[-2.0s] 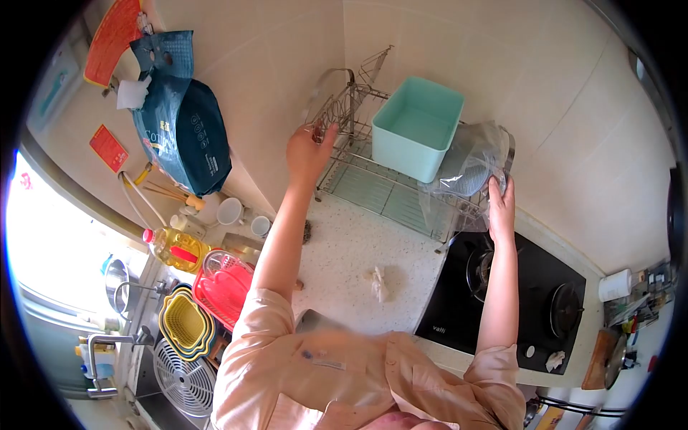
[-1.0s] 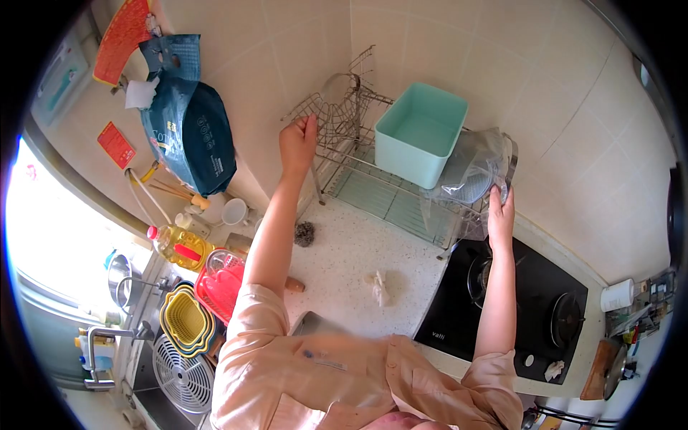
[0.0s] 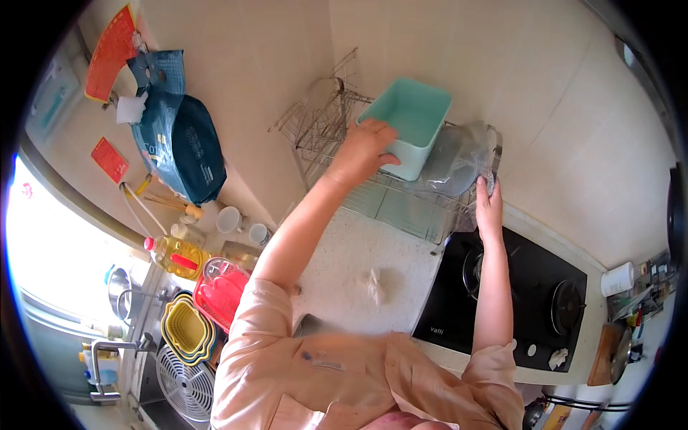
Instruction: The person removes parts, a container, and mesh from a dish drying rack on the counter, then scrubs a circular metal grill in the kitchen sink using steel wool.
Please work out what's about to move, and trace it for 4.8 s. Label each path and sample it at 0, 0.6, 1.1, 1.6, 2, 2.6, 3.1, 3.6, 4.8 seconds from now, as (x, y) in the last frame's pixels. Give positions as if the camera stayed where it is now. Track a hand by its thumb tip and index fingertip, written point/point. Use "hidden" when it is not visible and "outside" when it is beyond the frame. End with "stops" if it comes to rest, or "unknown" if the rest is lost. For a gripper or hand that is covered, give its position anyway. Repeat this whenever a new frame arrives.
metal wire dish rack: (392, 185) (388, 170) stops
mint green plastic container: (406, 125) (346, 105) (298, 197) (295, 257) (283, 265) (288, 265) (288, 270) (304, 267) (449, 130)
gray mesh in clear plastic bag: (457, 161) (437, 162) (441, 151) (413, 96) (355, 121) (361, 59) (326, 99) (323, 89) (329, 92)
left hand: (395, 160)/(394, 135) (343, 167)/(325, 146) (284, 272)/(269, 265) (272, 325)/(266, 323) (267, 330)/(260, 326) (273, 328)/(263, 325) (271, 329)/(262, 325) (282, 332)/(273, 324) (459, 170)/(452, 150)
right hand: (481, 177)/(485, 168) (435, 190)/(458, 134) (459, 185)/(446, 160) (387, 35)/(402, 43) (333, 119)/(343, 83) (365, 35)/(373, 32) (312, 43)/(335, 51) (300, 121)/(327, 87) (485, 309)/(488, 299)

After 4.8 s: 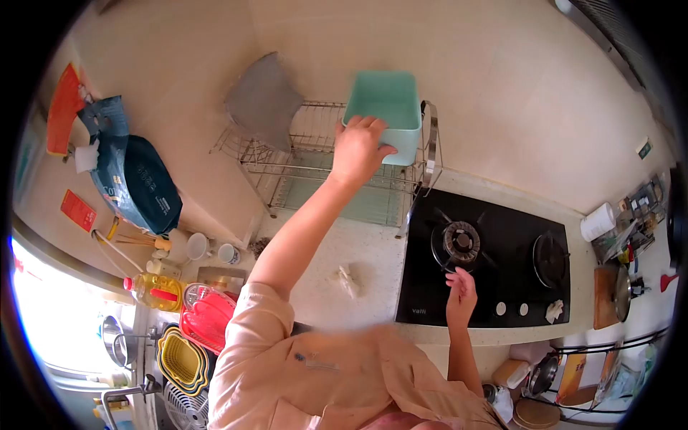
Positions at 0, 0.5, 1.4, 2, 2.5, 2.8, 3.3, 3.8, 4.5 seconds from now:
mint green plastic container: (384, 114) (395, 126) stops
crumpled white rag: (347, 279) (347, 279) (347, 279) (347, 279) (347, 279) (347, 279) (347, 279) (347, 279) (382, 238)
left hand: (393, 149)/(382, 131) (405, 169)/(401, 137) (259, 188)/(253, 189) (258, 184)/(252, 184) (259, 184)/(253, 185) (260, 184)/(253, 185) (259, 185)/(253, 185) (259, 187)/(252, 184) (302, 319)/(302, 311)
right hand: (457, 279)/(457, 269) (446, 283)/(447, 271) (404, 217)/(405, 216) (401, 215)/(403, 214) (402, 214)/(405, 210) (402, 214)/(405, 214) (401, 215)/(405, 214) (401, 220)/(408, 218) (380, 244)/(380, 235)

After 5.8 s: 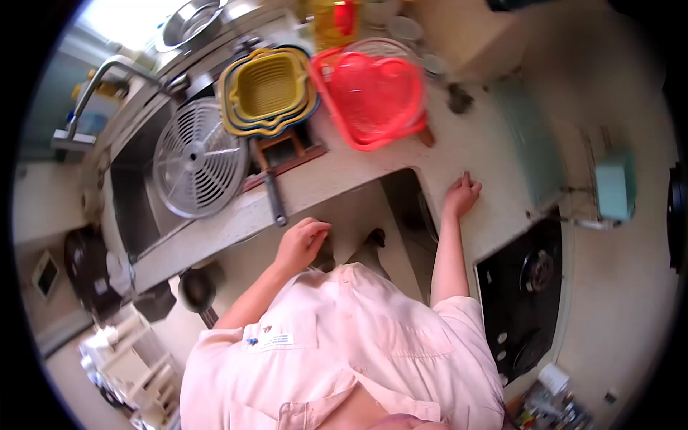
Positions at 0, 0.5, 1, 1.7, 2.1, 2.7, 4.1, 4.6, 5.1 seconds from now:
crumpled white rag: hidden (422, 230) (274, 202) (247, 241) (239, 206) (226, 194) (230, 201) stops
steel wool scrubber: (459, 99) (459, 99) (459, 99) hidden hidden hidden (474, 111) (166, 165) (169, 154)
round slotted metal grill: (198, 157) (198, 157) (198, 157) (194, 158) (115, 198) (117, 216) (112, 205) (118, 202) (132, 197)
left hand: (322, 233)/(326, 228) (257, 226)/(259, 219) (174, 231)/(169, 223) (160, 180)/(170, 179) (99, 226)/(106, 222) (103, 242)/(109, 245) (98, 227)/(102, 228) (109, 210)/(115, 213) (121, 212)/(120, 208)
right hand: (464, 182)/(472, 174) (424, 221)/(430, 210) (275, 182)/(268, 188) (249, 219)/(242, 230) (234, 192)/(236, 191) (224, 194)/(224, 179) (460, 112)/(464, 118) (163, 172)/(165, 158) (162, 160)/(166, 149)

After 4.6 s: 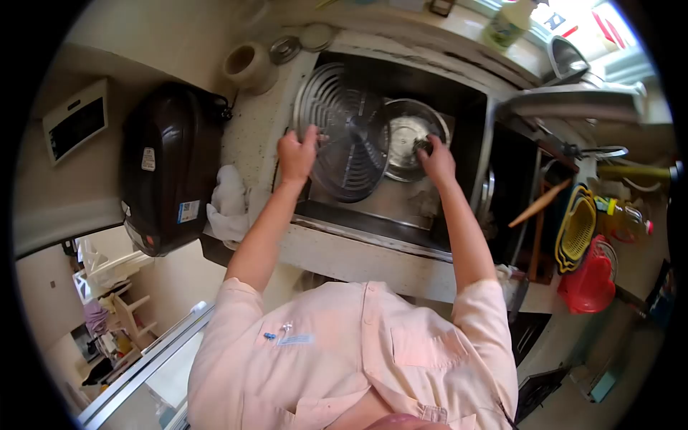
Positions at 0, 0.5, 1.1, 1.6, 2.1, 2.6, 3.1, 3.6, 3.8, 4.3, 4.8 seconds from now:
steel wool scrubber: (424, 145) (412, 119) (361, 103) (389, 112) (316, 79) (419, 140) (361, 62) (405, 106) (396, 152) (376, 184) (371, 121)
round slotted metal grill: (344, 133) (351, 134) (355, 133) (356, 134) (368, 117) (367, 127) (370, 127) (357, 118) (346, 114) (339, 131) (347, 133)
stainless steel bowl: (411, 140) (411, 140) (411, 140) (411, 140) (411, 140) (411, 140) (411, 140) (411, 140) (410, 141) (389, 174) (400, 160)
left hand: (313, 127)/(313, 135) (315, 137)/(312, 127) (319, 137)/(319, 131) (328, 132)/(325, 124) (340, 136)/(333, 125) (340, 111)/(343, 105) (361, 134)/(359, 125) (336, 141)/(331, 122) (325, 138)/(318, 116) (310, 119)/(315, 120) (322, 134)/(320, 124)
right hand: (420, 151)/(430, 137) (406, 123)/(417, 114) (364, 111)/(364, 103) (392, 117)/(394, 111) (319, 99)/(322, 89) (420, 142)/(419, 137) (359, 68)/(366, 68) (402, 107)/(406, 106) (399, 158)/(397, 151) (377, 189)/(371, 188) (371, 136)/(374, 133)

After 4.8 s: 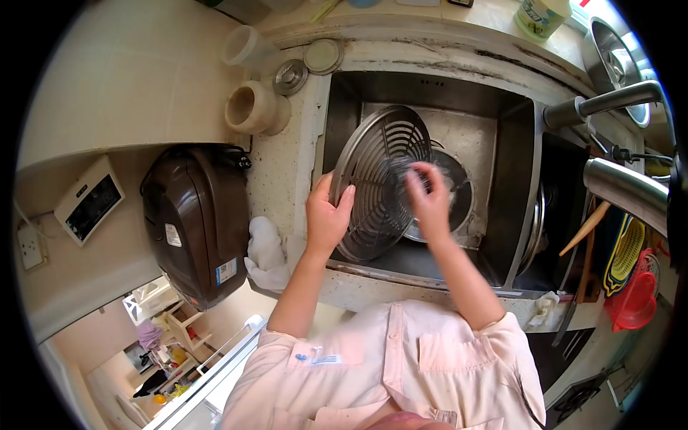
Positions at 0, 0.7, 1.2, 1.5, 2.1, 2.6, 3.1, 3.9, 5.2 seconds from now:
steel wool scrubber: (404, 175) (434, 154) (386, 206) (414, 111) (452, 184) hidden hidden hidden (438, 93)
round slotted metal grill: (378, 183) (381, 184) (402, 164) (407, 186) (401, 187) (387, 185) (389, 187) (391, 188) (421, 174)
left hand: (350, 186)/(346, 172) (342, 193)/(339, 185) (383, 209)/(377, 195) (398, 209)/(394, 197) (371, 157)/(369, 151) (340, 188)/(342, 181) (346, 175)/(346, 173) (356, 185)/(352, 176) (409, 218)/(408, 203)
right hand: (407, 177)/(410, 170) (427, 156)/(432, 150) (381, 211)/(388, 198) (400, 118)/(411, 113) (442, 186)/(448, 180) (411, 185)/(414, 181) (444, 171)/(448, 164) (434, 173)/(436, 169) (431, 90)/(438, 95)

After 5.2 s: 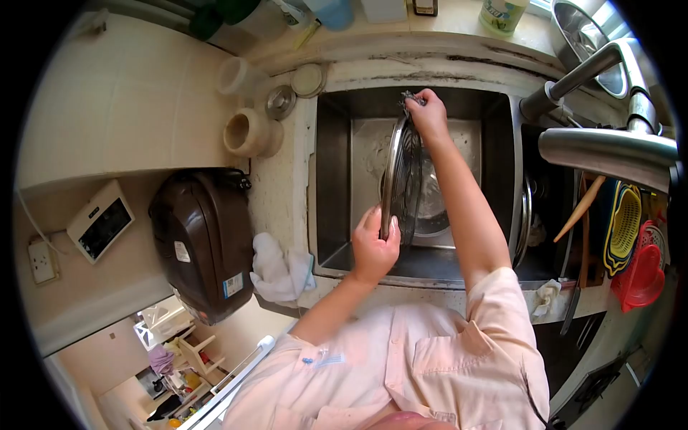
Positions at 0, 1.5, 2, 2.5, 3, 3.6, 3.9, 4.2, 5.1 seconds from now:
steel wool scrubber: (412, 102) (431, 159) (368, 200) (433, 184) (395, 124) hidden hidden hidden (397, 136)
round slotted metal grill: (401, 177) (393, 185) (384, 176) (377, 191) (382, 189) (385, 181) (393, 192) stops
left hand: (394, 220)/(391, 205) (369, 206)/(358, 193) (352, 193)/(349, 185) (345, 200)/(341, 195) (365, 211)/(360, 208) (390, 221)/(383, 208) (399, 225)/(393, 211) (398, 196)/(391, 175) (387, 213)/(382, 192)
right hand: (404, 100)/(412, 103) (428, 162)/(434, 154) (363, 202)/(369, 190) (433, 188)/(436, 180) (390, 126)/(396, 123) (379, 227)/(386, 199) (389, 131)/(398, 122) (413, 132)/(415, 131) (384, 140)/(389, 129)

